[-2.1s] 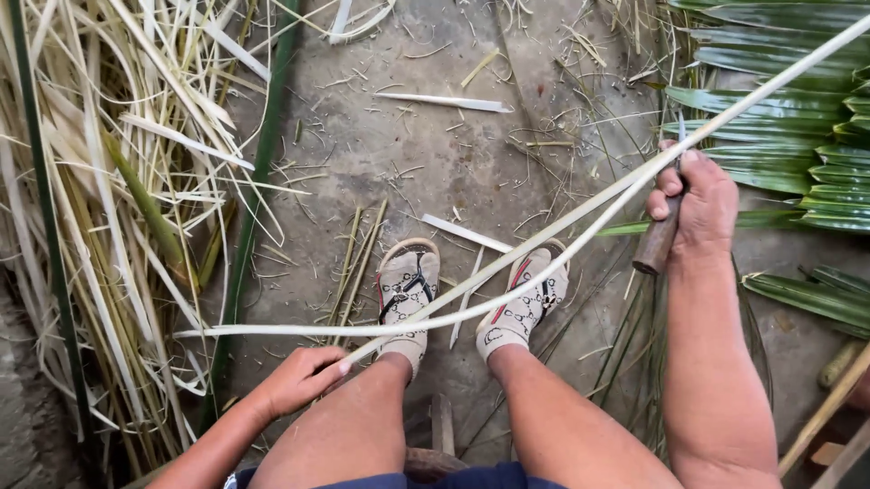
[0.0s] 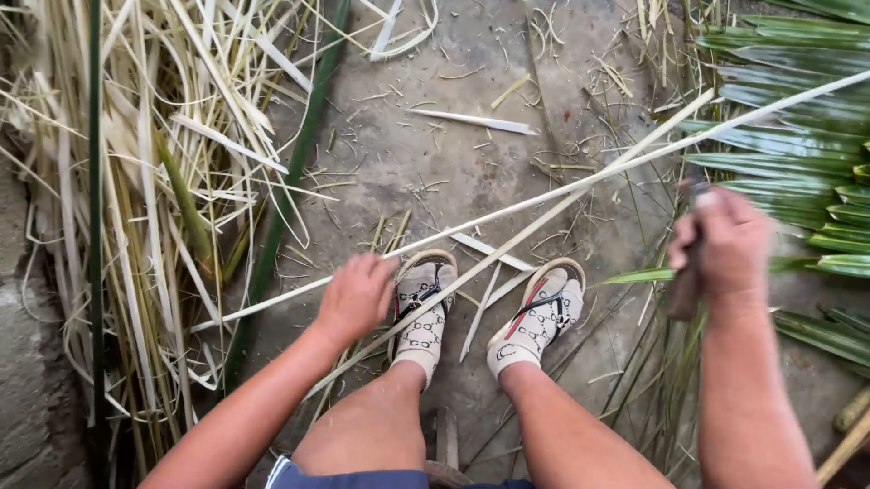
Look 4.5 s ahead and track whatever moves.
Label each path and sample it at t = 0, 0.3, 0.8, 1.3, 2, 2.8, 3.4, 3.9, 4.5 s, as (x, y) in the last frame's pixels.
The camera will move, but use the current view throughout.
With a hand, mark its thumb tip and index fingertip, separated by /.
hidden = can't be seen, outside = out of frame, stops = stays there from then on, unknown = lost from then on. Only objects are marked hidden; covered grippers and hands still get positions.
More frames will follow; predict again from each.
knife with wooden handle: (691, 258) (640, 292) (629, 284) (625, 285) (614, 312) (614, 318) (622, 309) (618, 302) (576, 319)
long pale pith strip: (530, 204) (533, 203) (81, 350) (100, 159) (179, 161) stops
long green-backed palm stem strip: (500, 253) (500, 253) (500, 253) (500, 253) (500, 253) (500, 253) (500, 253) (500, 253) (483, 273)
short tapered white strip: (473, 120) (473, 120) (473, 120) (473, 120) (488, 164) (538, 253) (518, 207) (406, 153) (149, 28)
bunch of short white offcuts: (492, 272) (492, 272) (492, 272) (492, 272) (492, 272) (494, 270) (513, 213) hidden hidden
left hand: (388, 286)/(391, 263) (391, 260)/(391, 254) outside/(20, 213) (77, 166)/(13, 163) (455, 180)/(460, 171) (507, 304)/(530, 251) (491, 232)/(508, 205) unknown
right hand: (706, 199)/(687, 192) (641, 249)/(627, 240) (632, 246)/(617, 234) (622, 257)/(611, 245) (604, 280)/(591, 272) (592, 284)/(586, 278) (600, 284)/(598, 273) (600, 279)/(598, 265) (572, 293)/(573, 284)

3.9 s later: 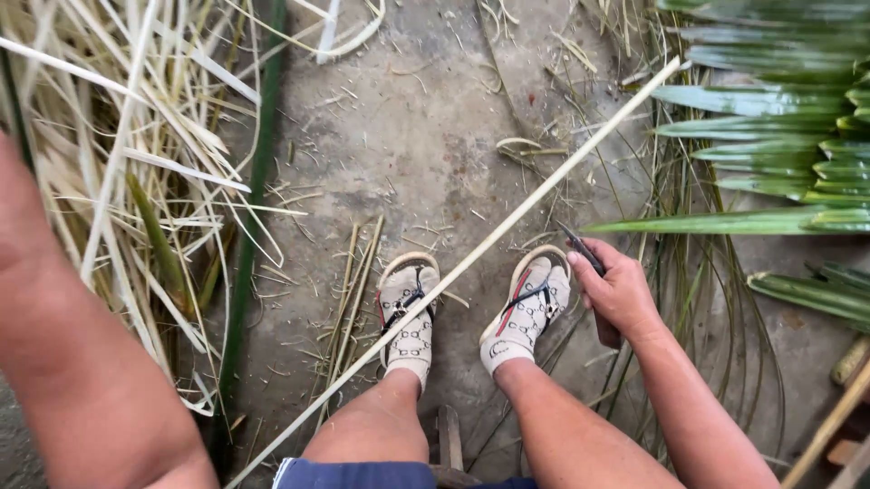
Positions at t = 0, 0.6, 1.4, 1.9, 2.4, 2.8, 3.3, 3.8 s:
knife with wooden handle: (595, 281) (558, 303) (549, 286) (554, 277) (521, 271) (506, 275) (466, 305) (448, 287)
long green-backed palm stem strip: (458, 270) (458, 270) (456, 274) (434, 276) (376, 246) stops
short tapered white strip: (348, 157) (38, 74) stops
right hand: (574, 261)/(571, 246) (549, 277)/(551, 267) (542, 281)/(535, 277) (545, 274)/(539, 262) (528, 263)/(516, 254) (556, 237)/(545, 232) (528, 288)/(526, 281) (508, 307)/(515, 311)

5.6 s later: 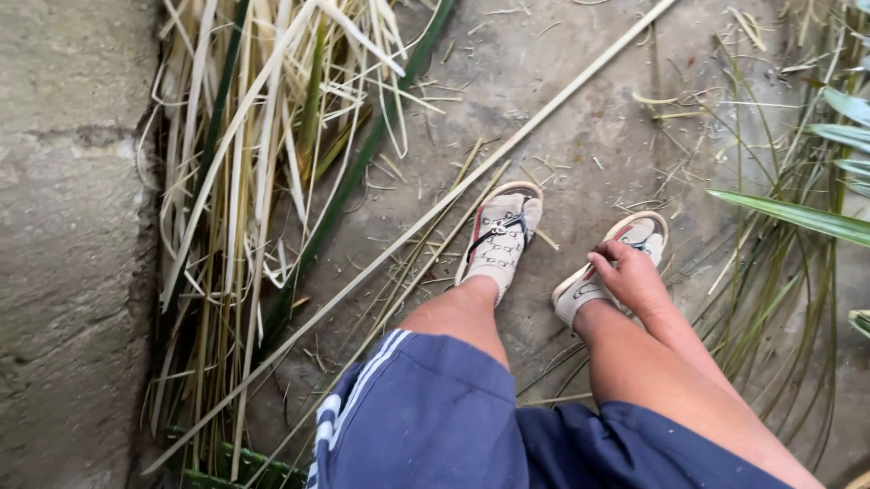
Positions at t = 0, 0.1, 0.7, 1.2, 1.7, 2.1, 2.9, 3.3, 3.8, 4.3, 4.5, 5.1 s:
long green-backed palm stem strip: (428, 217) (428, 217) (428, 217) (428, 217) (423, 178) (405, 152) (405, 152) (405, 152) (405, 152) (405, 152) (405, 152) (449, 117)
right hand: (595, 261)/(597, 259) (598, 252)/(601, 252) (609, 236)/(608, 238) (624, 230)/(614, 239) (616, 246)/(605, 255) (621, 243)/(609, 252) (617, 255)/(608, 262) (618, 254)/(609, 262) (617, 259)/(607, 265) (635, 244)/(635, 245) (626, 224)/(629, 212) (699, 212)/(734, 214)

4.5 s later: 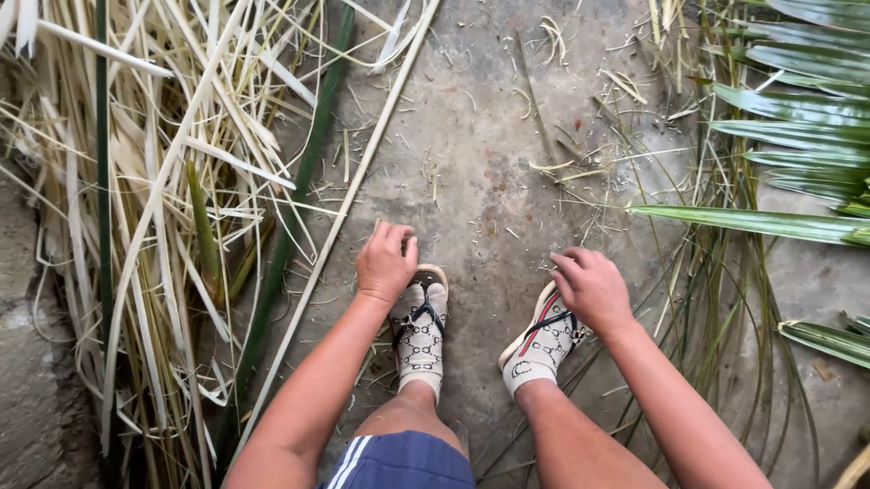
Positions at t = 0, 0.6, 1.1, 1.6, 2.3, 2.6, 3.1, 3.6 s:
long green-backed palm stem strip: (340, 217) (356, 204) (402, 227) (394, 226) stops
left hand: (411, 243)/(409, 237) (370, 214)/(356, 191) (402, 233)/(398, 219) (478, 208)/(482, 169) (496, 263)/(494, 261) (243, 155)/(182, 146) (343, 172)/(336, 154) (174, 137)/(129, 119)
right hand: (554, 271)/(554, 257) (629, 232)/(661, 226) (542, 211)/(538, 171) (545, 206)/(543, 199) (495, 278)/(501, 271) (503, 290)/(507, 283) (511, 311)/(511, 300) (519, 300)/(522, 290)

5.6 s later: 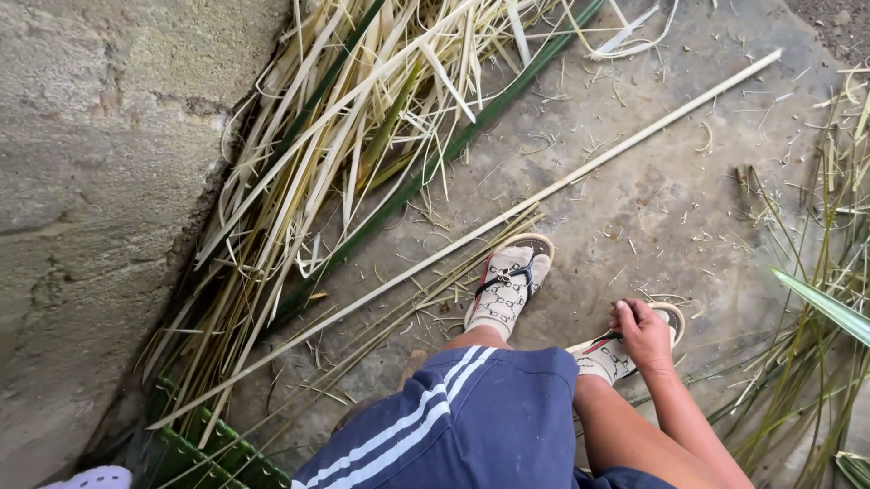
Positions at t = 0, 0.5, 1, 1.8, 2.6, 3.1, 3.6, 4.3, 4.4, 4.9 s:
knife with wooden handle: hidden hidden hidden (639, 313) (680, 306) (715, 294) (842, 286) (853, 297) stops
long green-backed palm stem strip: (483, 228) (483, 228) (483, 228) (483, 228) (551, 262) (544, 319) (504, 341) (497, 344) stops
right hand: (623, 306)/(615, 307) (624, 305)/(617, 308) (608, 306)/(607, 305) (652, 305)/(634, 304) (687, 289)/(677, 288) (728, 271)/(732, 270) (818, 280)/(804, 288) (826, 287)/(811, 300) (823, 286)/(811, 301) (812, 278)/(811, 304)

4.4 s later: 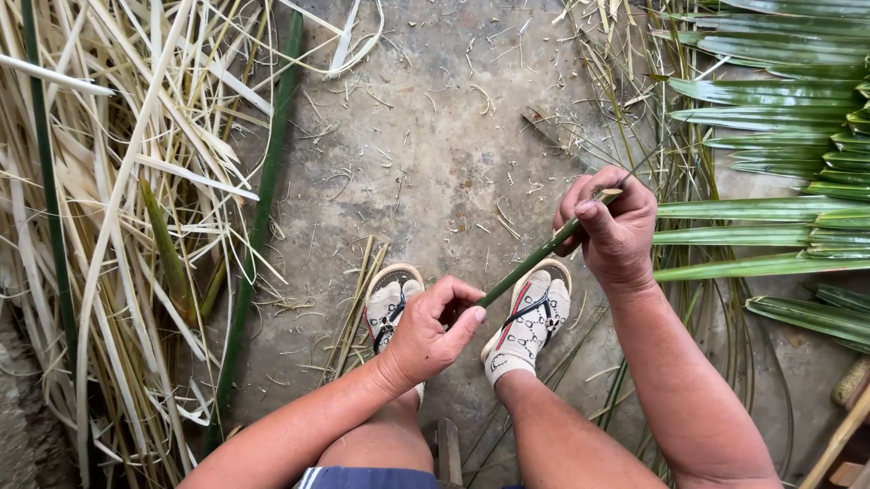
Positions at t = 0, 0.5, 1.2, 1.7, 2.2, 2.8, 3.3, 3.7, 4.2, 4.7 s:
knife with wooden handle: (612, 190) (611, 193) (616, 205) (606, 200) (574, 176) (566, 190) (525, 216) (588, 203) (612, 193) (581, 213)
long green-backed palm stem strip: (428, 340) (432, 343) (431, 347) (427, 345) (423, 342) (431, 337) (436, 327) (464, 307) (493, 295) (531, 256)
left hand: (477, 309)/(478, 298) (473, 309)/(477, 303) (469, 317)/(470, 313) (466, 314)/(467, 309) (462, 298)/(462, 296) (465, 298)/(466, 296) (463, 285)/(465, 284) (460, 305)/(466, 306) (454, 318)/(462, 324) (456, 306)/(464, 311)
right hand: (582, 199)/(590, 208) (571, 196)/(588, 214) (570, 201)/(593, 229) (562, 191)/(590, 223) (547, 193)/(539, 195) (531, 217)/(544, 223) (506, 235)/(511, 235) (631, 163)/(578, 185) (633, 179)/(600, 192) (606, 189)/(571, 215)

